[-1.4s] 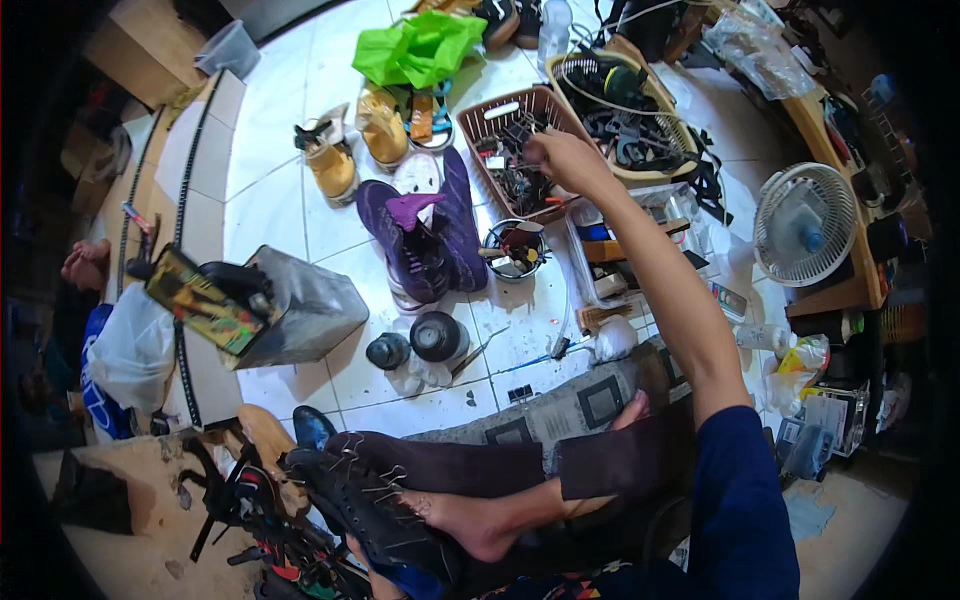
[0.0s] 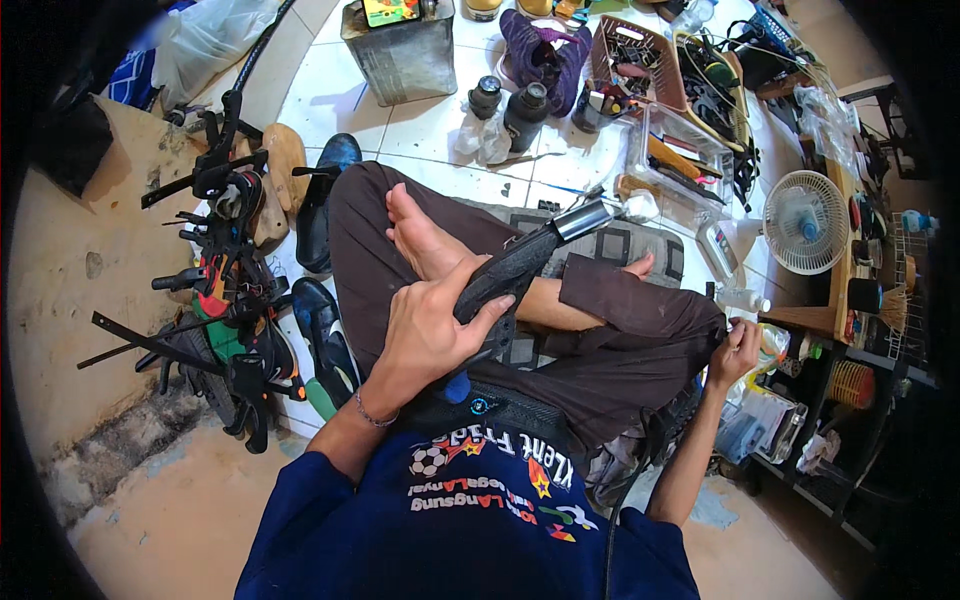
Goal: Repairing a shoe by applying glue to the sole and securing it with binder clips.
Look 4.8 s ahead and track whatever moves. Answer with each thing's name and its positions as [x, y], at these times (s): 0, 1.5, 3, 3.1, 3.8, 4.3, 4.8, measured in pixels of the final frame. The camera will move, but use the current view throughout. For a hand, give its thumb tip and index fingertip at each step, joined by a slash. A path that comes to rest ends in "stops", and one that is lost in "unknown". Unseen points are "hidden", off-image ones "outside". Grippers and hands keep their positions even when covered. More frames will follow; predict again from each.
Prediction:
black shoe with blue lining: [510, 277] [542, 323] [624, 290] [630, 293] [653, 284] [676, 339] [664, 338]
metal binder clip: [722, 330] [585, 301] [670, 206] [692, 218] [715, 235] [808, 301] [815, 335]
left hand: [505, 298]/[492, 266] [539, 342]/[526, 304] [617, 385]/[605, 260] [619, 398]/[617, 268] [626, 401]/[631, 276] [618, 430]/[633, 320] [595, 425]/[620, 334]
right hand: [742, 325]/[735, 322] [600, 272]/[595, 262] [642, 351]/[637, 262] [644, 355]/[652, 267] [654, 369]/[638, 269] [683, 402]/[651, 271] [667, 398]/[657, 274]

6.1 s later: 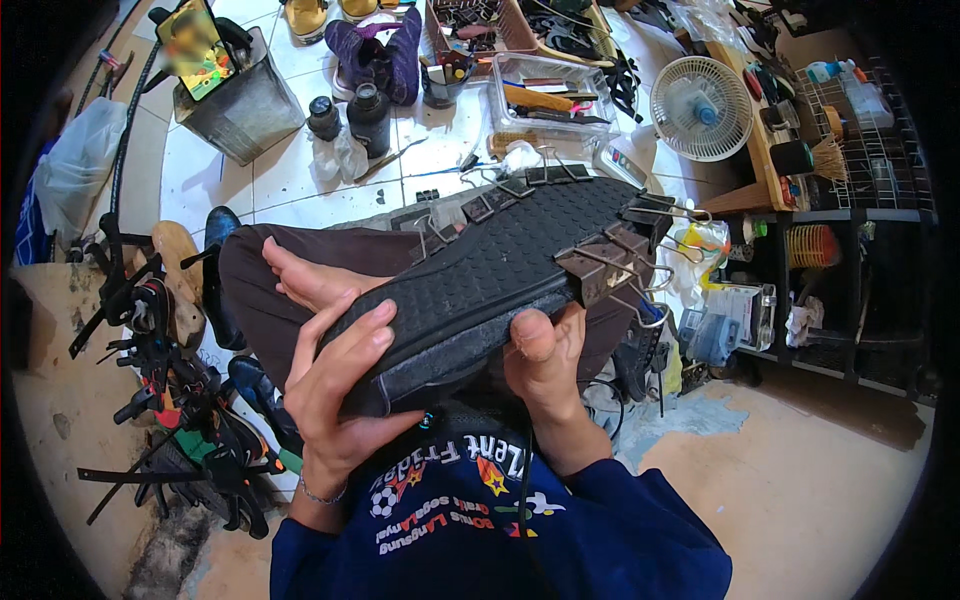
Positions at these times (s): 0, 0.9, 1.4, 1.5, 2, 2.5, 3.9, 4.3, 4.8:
black shoe with blue lining: [487, 292] [451, 270] [325, 290] [302, 300] [297, 334] [301, 296] [444, 278] [508, 287] [538, 282]
metal binder clip: [600, 267] [498, 257] hidden hidden hidden hidden [497, 245] [559, 271] [591, 264]
metal binder clip: hidden hidden hidden hidden hidden [672, 87] [642, 302] [633, 317] [583, 302]
left hand: [432, 398]/[389, 328] [419, 320]/[410, 264] [302, 287]/[313, 271] [288, 306]/[300, 292] [270, 321]/[285, 315] [253, 311]/[267, 298] [429, 344]/[405, 272] [493, 325]/[478, 277] [522, 312]/[503, 280]
right hand: [500, 320]/[531, 252] [507, 345]/[507, 306] [611, 135]/[597, 155] [572, 69]/[564, 89] [490, 33]/[490, 29] [704, 113]/[693, 110] [640, 295]/[646, 279] [656, 306]/[650, 297] [624, 285]/[614, 284]

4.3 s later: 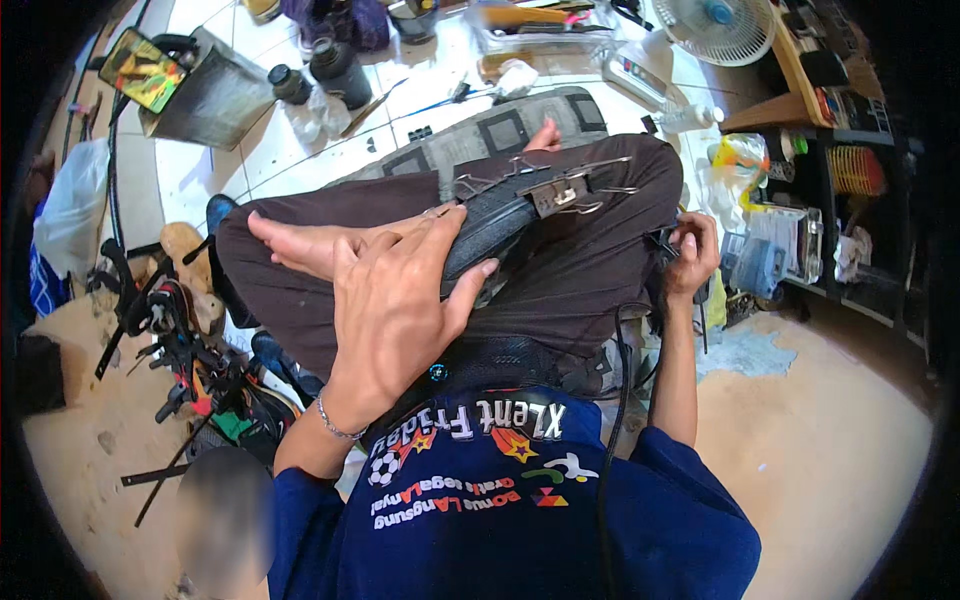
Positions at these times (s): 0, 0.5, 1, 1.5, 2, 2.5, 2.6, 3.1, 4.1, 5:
black shoe with blue lining: [495, 222] [529, 211] [508, 195] [498, 212] [486, 264] [530, 259] [532, 259] [505, 265] [296, 183] [315, 156]
metal binder clip: [555, 195] [593, 184] hidden hidden hidden hidden hidden [575, 128] hidden hidden
metal binder clip: [665, 243] [579, 232] [525, 208] [526, 195] [526, 183] [571, 214] [567, 215] [544, 176] hidden hidden
left hand: [483, 268]/[458, 215] [514, 249]/[487, 214] [515, 239]/[483, 220] [490, 229]/[459, 224] [502, 275]/[476, 203] [531, 342]/[515, 238] [531, 341]/[517, 236] [511, 331]/[488, 227] [307, 331]/[338, 216] [317, 185]/[356, 155]
right hand: [689, 230]/[682, 220] [629, 207]/[620, 206] [521, 122]/[555, 156] [443, 133]/[495, 143] [487, 93]/[534, 116] [641, 159]/[606, 183] [631, 152]/[600, 180] [665, 215]/[651, 206] [388, 326]/[394, 223] outside

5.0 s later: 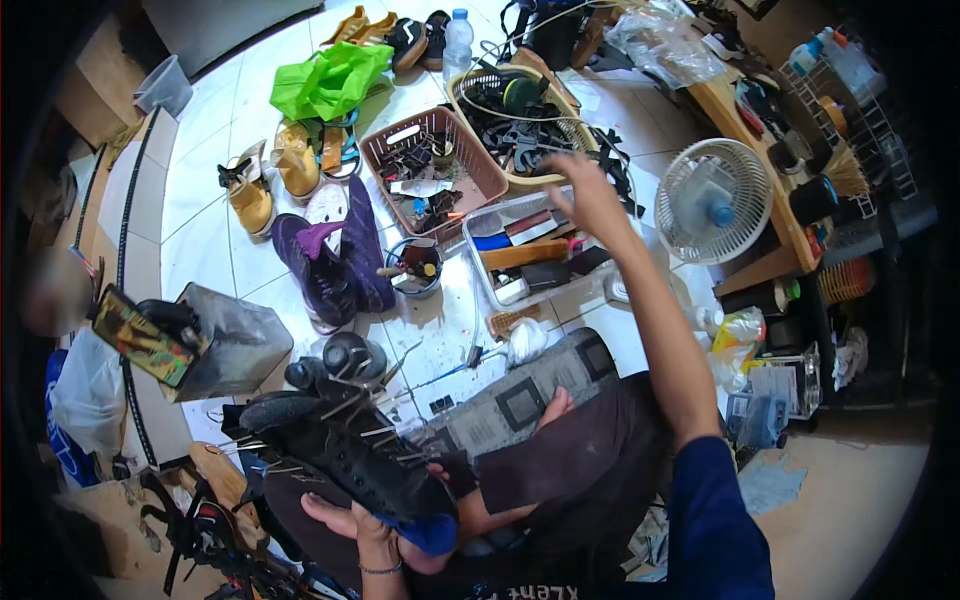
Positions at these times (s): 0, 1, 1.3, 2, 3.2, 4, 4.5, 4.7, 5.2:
black shoe with blue lining: [353, 457] [389, 430] [380, 433] [305, 471] [298, 456] [296, 453] stops
orange-brown rectangular block: [525, 255] [525, 255] [525, 255] [525, 255] [526, 223] stops
left hand: [366, 496]/[389, 447] [404, 489]/[377, 435] [394, 491]/[380, 437] [307, 527]/[366, 469] [284, 514]/[340, 456] [288, 511]/[336, 453] [286, 508]/[330, 452] [285, 510]/[331, 452] [284, 500]/[333, 450]
right hand: [550, 195]/[543, 172] [489, 130]/[495, 125] [483, 134]/[498, 125] [615, 477]/[619, 443] [563, 222]/[573, 195] [560, 233]/[561, 221] [520, 282]/[524, 268] [522, 287]/[526, 273] [527, 249]/[535, 252]

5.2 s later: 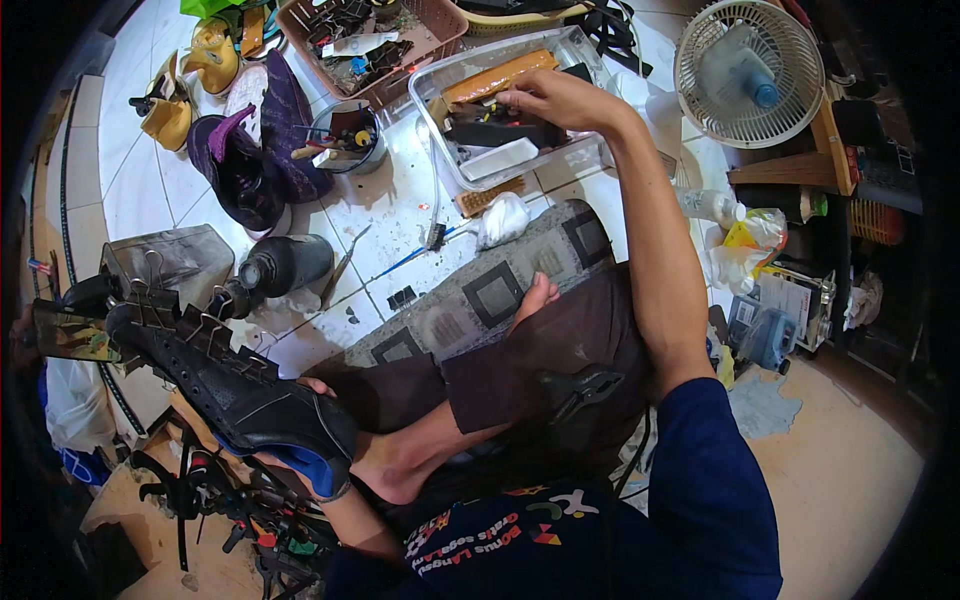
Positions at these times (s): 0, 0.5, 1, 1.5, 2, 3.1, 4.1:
black shoe with blue lining: [240, 393] [245, 392] [250, 391] [258, 386] [310, 408] [451, 486] [419, 463]
metal binder clip: hidden hidden hidden hidden hidden [427, 472] [366, 454]
black rubber strip: [502, 133] [502, 133] [512, 78] [607, 332] [604, 424] [442, 513] [465, 486]
right hand: [497, 101]/[509, 105] [509, 80]/[525, 69] [518, 91]/[513, 65] [631, 308]/[605, 292] [592, 445]/[597, 420] [452, 529]/[434, 524] [478, 504]/[444, 497]

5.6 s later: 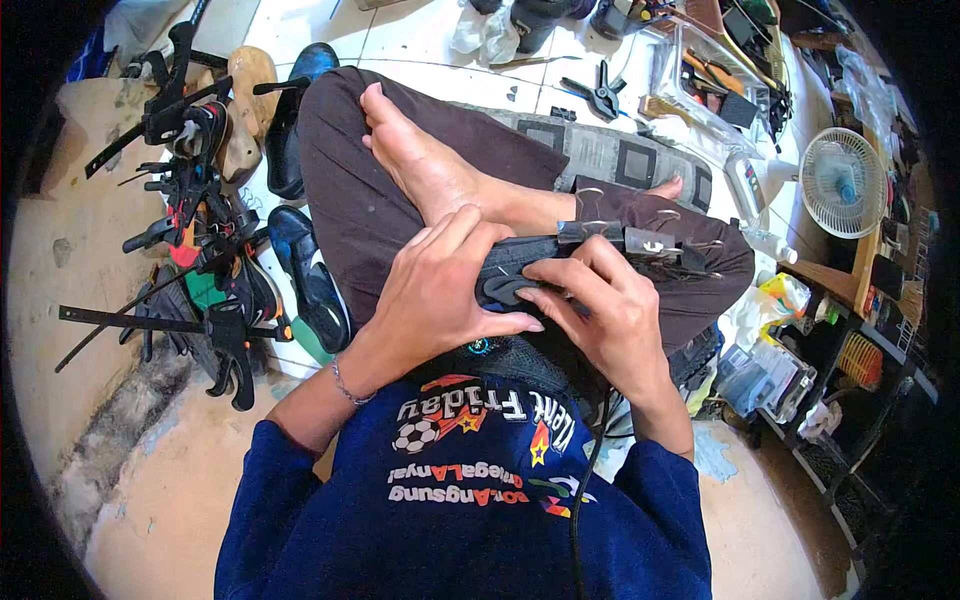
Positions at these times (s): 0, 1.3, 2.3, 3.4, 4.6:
black shoe with blue lining: [547, 262] [562, 271] [536, 260] [574, 275] [695, 297]
metal binder clip: [650, 243] [659, 287] [638, 264] [669, 285] hidden
metal binder clip: [590, 234] [606, 275] [577, 248] [619, 284] hidden
black spring clamp: [600, 93] [600, 93] [600, 93] [706, 28] [720, 373]
black rubber strip: [513, 289] [522, 298] [505, 284] [549, 316] [665, 336]
left hand: [522, 304]/[508, 237] [518, 307]/[526, 244] [495, 298]/[505, 234] [508, 320]/[544, 253] [638, 349]/[683, 292]
right hand: [539, 298]/[542, 275] [537, 313]/[552, 292] [510, 296]/[533, 273] [695, 52]/[693, 7] [789, 421]/[757, 401]

